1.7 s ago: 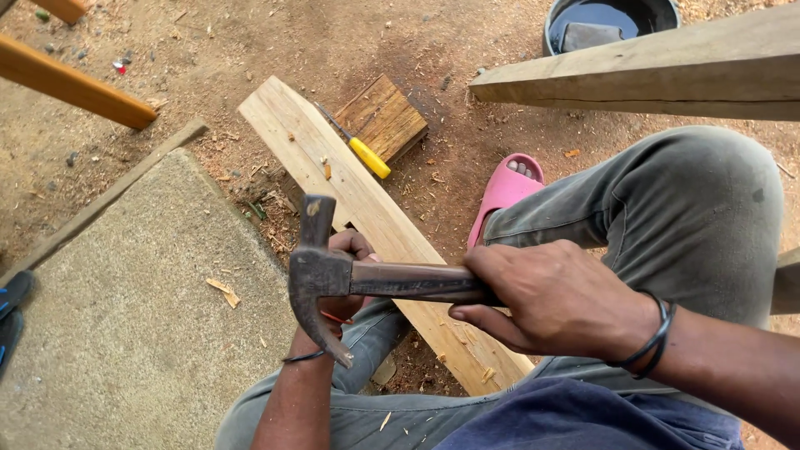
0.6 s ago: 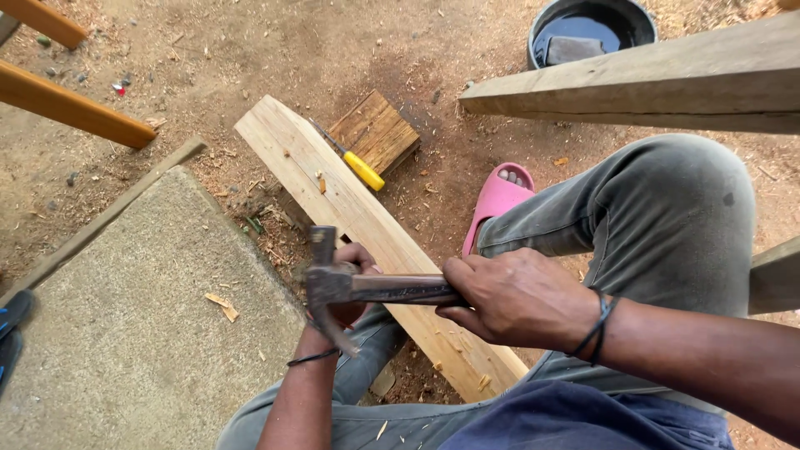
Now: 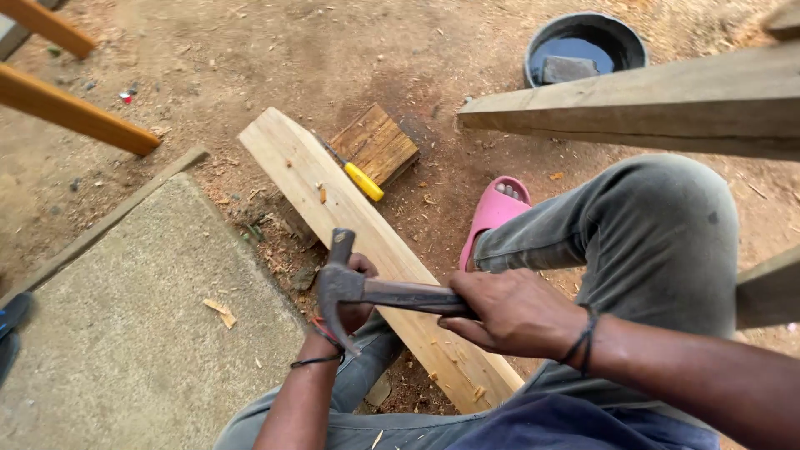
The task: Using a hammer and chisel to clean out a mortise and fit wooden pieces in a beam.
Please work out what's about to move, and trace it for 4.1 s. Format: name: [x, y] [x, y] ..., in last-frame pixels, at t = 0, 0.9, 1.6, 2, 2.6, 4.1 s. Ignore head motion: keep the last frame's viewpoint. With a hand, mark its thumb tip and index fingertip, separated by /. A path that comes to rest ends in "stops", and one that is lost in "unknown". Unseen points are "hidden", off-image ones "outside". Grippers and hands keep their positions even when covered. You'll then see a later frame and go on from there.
claw hammer: [385, 292] [404, 242] [369, 283] [375, 287] [421, 261] [433, 257]
wide chisel with dark wooden handle: hidden [324, 277] hidden hidden [326, 259] [398, 309]
left hand: [380, 278]/[367, 282] [371, 270]/[361, 274] [366, 269]/[355, 280] [373, 275]/[360, 281] [354, 256]/[351, 259] [408, 303]/[397, 300]
right hand: [447, 322]/[469, 295] [464, 292]/[476, 258] [438, 317]/[460, 282] [439, 320]/[461, 284] [468, 314]/[485, 288] [475, 303]/[481, 283]

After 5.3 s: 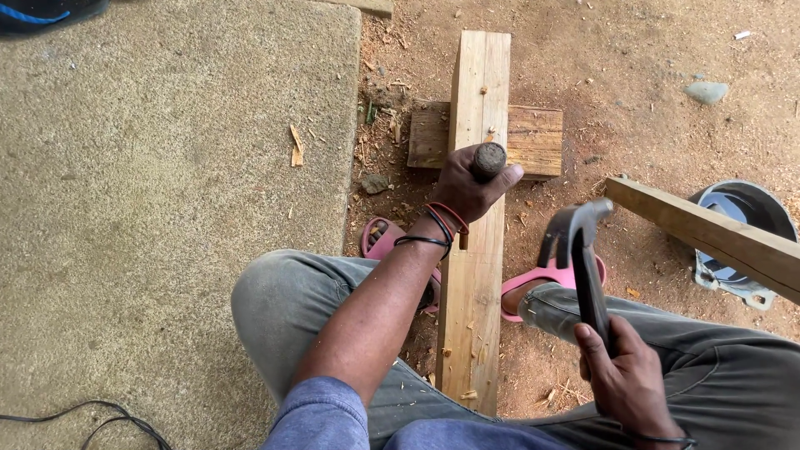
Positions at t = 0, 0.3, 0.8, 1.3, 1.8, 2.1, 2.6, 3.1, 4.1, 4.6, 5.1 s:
claw hammer: [585, 269] [556, 201] [514, 177] [524, 168] [515, 167] [510, 172] [505, 186] [556, 187] [550, 206] [538, 223] [556, 235]
wide chisel with dark wooden handle: [482, 167] [479, 152] hidden hidden hidden hidden hidden [445, 165] [461, 168] [468, 170] [469, 204]
left hand: [519, 171]/[505, 179] [508, 160]/[502, 158] [504, 165]/[502, 154] [500, 163]/[497, 151] [506, 160]/[503, 153] [503, 162]/[501, 155] [494, 160]/[491, 155] [471, 166]/[469, 169] [503, 197]/[500, 192] [491, 169]/[491, 181] [497, 200]/[489, 210]
right hand: [581, 325]/[585, 331] [573, 285]/[608, 270] [534, 251]/[577, 244] [537, 251]/[586, 243] [533, 244]/[582, 242] [536, 247]/[579, 234] [530, 260]/[569, 250] [566, 271]/[604, 265] [551, 288]/[594, 256] [552, 296]/[583, 291] [573, 313]/[610, 298]

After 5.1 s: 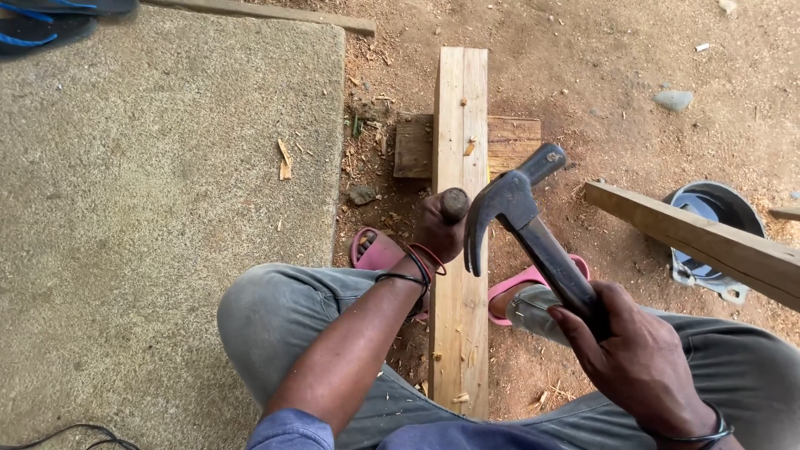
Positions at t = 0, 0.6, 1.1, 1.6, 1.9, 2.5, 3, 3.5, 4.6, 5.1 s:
claw hammer: [535, 240] [512, 247] [510, 247] [493, 246] [498, 244] [487, 251] [487, 259] [483, 264] [533, 227] [490, 253]
left hand: [478, 208]/[471, 218] [484, 215]/[481, 202] [484, 211]/[482, 205] [490, 217]/[487, 216] [476, 217]/[480, 208] [474, 227]/[476, 217] [473, 227]/[473, 219] [476, 233]/[472, 231] [486, 212]/[479, 205] [478, 214]/[468, 214]
right hand: [553, 315]/[587, 300] [538, 324]/[571, 299] [535, 322]/[569, 297] [525, 318]/[565, 303] [529, 318]/[570, 303] [527, 318]/[558, 299] [519, 315]/[546, 294] [508, 315]/[534, 296] [543, 311]/[578, 288] [517, 309]/[549, 297]

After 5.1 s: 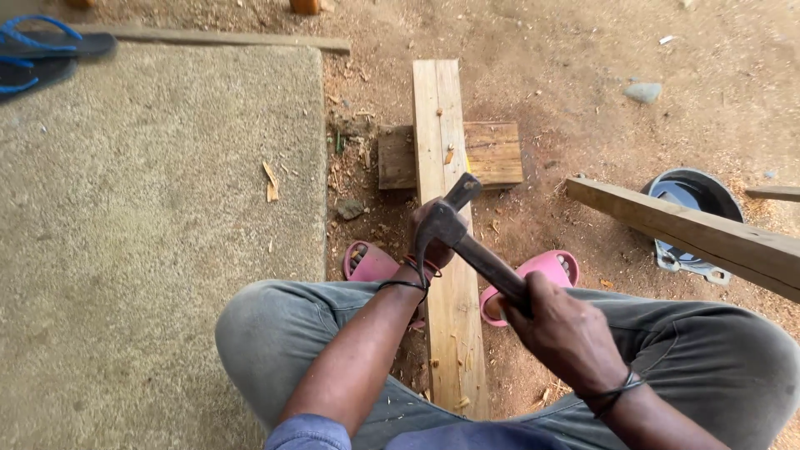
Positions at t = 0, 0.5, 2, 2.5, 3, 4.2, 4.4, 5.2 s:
claw hammer: [475, 254] [585, 312] hidden hidden [555, 286] [532, 277] [544, 273] [541, 283]
wide chisel with dark wooden handle: hidden [422, 215] [408, 132] stops
narrow chisel with yellow handle: [468, 166] [468, 166] [468, 166] [457, 150] [542, 116] [409, 153] [412, 167] [427, 165]
left hand: [464, 217]/[454, 218] [443, 213]/[431, 203] [466, 145]/[476, 133] [474, 184]/[477, 164] [552, 161]/[569, 153] [425, 128]/[419, 144] [425, 134]/[419, 149] [446, 147]/[433, 159]
right hand: [505, 305]/[536, 291] [590, 380]/[602, 376] unknown

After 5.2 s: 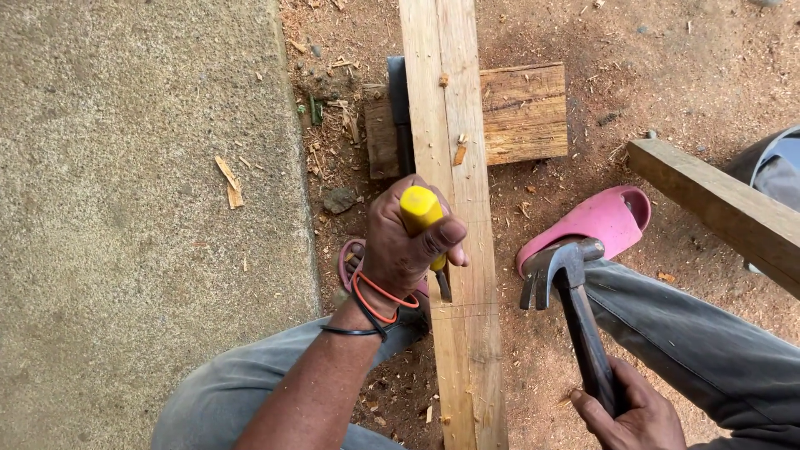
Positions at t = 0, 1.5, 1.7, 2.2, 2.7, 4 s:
claw hammer: [578, 312] [537, 249] [632, 164] [541, 273] [585, 249] [505, 287]
narrow chisel with yellow handle: [430, 238] [458, 253] [455, 239] [447, 210] [452, 253] hidden
left hand: [459, 227]/[440, 221] [498, 255]/[476, 253] [495, 259]/[478, 245] [477, 215]/[472, 207] [501, 238]/[469, 259] [492, 261]/[496, 252]
right hand: [572, 390]/[594, 365] [624, 360]/[654, 331] [636, 352]/[686, 322] [579, 378]/[597, 345] [608, 340]/[625, 311] [547, 359]/[593, 349]

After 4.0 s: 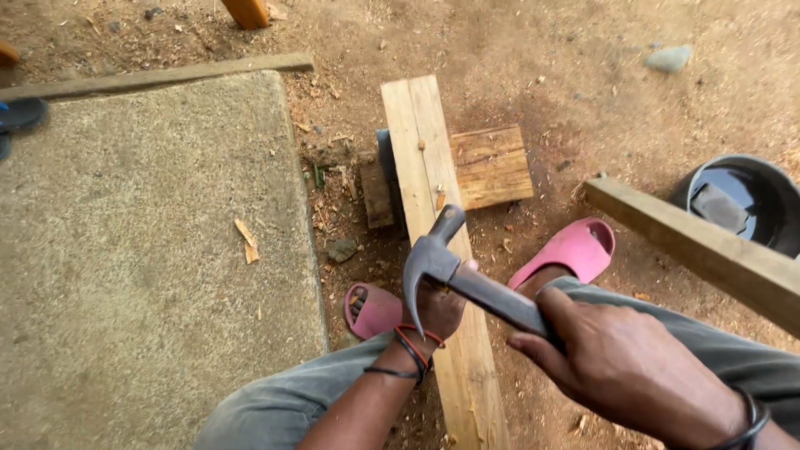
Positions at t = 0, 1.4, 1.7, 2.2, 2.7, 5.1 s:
claw hammer: [475, 286] [575, 257] [536, 254] [554, 235] hidden hidden
narrow chisel with yellow handle: hidden [444, 265] [446, 270] [450, 276] [442, 272] [430, 251]
left hand: [468, 275]/[471, 267] [476, 252]/[457, 264] [474, 261]/[460, 264] [464, 268]/[456, 271] [474, 265]/[454, 269] [451, 246]/[433, 251]
right hand: [516, 340]/[554, 330] [596, 355]/[609, 328] [596, 339]/[605, 305] [616, 352]/[627, 323] [700, 291]/[721, 300] unknown

